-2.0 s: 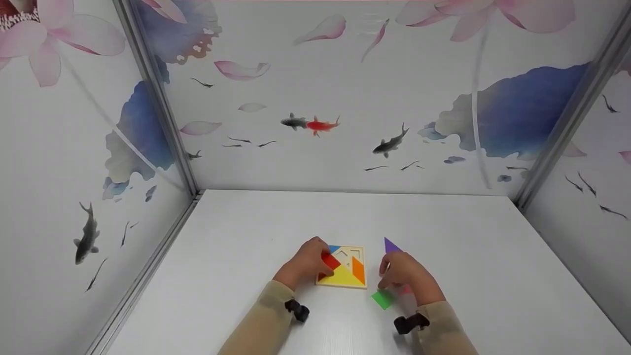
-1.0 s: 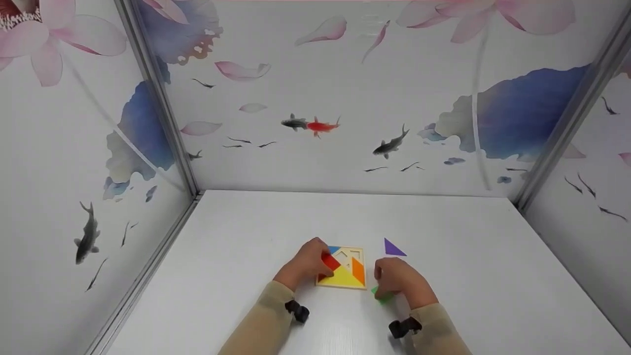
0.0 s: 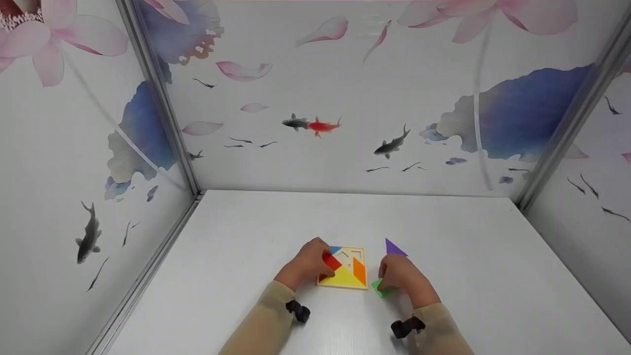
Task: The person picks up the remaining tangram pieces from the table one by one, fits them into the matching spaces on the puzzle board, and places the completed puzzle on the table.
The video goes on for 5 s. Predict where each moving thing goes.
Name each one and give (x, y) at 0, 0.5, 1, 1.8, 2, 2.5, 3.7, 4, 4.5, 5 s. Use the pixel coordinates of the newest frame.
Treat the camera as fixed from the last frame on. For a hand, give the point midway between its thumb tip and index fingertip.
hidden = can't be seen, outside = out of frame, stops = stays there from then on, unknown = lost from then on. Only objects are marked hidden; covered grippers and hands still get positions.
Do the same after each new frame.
green square tangram piece: (381, 287) (380, 287) (380, 286) (378, 276) (379, 271) (375, 263) (358, 244) (351, 248) (348, 251) (344, 252)
right hand: (382, 283) (383, 281) (385, 278) (388, 271) (391, 268) (389, 262) (371, 244) (365, 248) (360, 249) (357, 250)

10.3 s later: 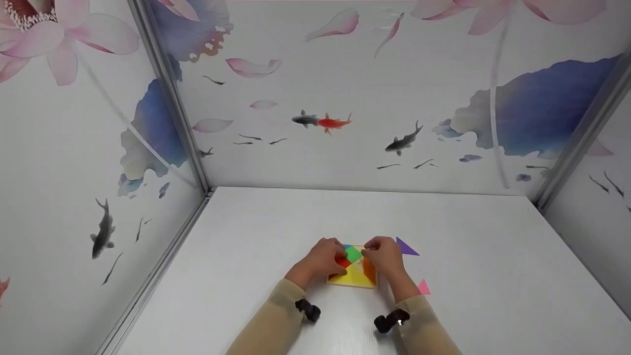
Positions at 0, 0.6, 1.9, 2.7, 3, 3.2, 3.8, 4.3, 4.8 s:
small pink triangle tangram piece: (424, 288) (424, 288) hidden hidden hidden hidden hidden (411, 281) (411, 280)
right hand: (368, 250) (371, 257) (414, 279) (417, 274) stops

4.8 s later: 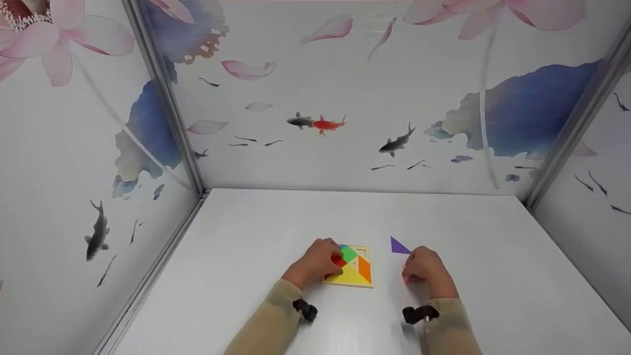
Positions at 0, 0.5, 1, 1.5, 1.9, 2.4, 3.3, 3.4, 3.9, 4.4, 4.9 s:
small pink triangle tangram piece: (405, 278) (403, 266) (396, 256) (389, 248) (387, 248) (379, 251) (366, 255) (365, 255) (359, 258) (357, 261) (355, 262)
right hand: (410, 273) (406, 262) (401, 254) (395, 244) (393, 243) (387, 244) (374, 249) (373, 249) (369, 252) (365, 253) (362, 254)

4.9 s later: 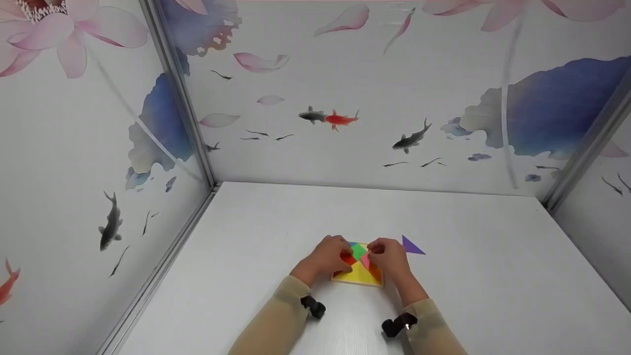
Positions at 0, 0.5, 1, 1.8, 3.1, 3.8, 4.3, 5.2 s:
right hand: (372, 253) (369, 253) (369, 254) (369, 255) (373, 251) (384, 244) (398, 239) (405, 250)

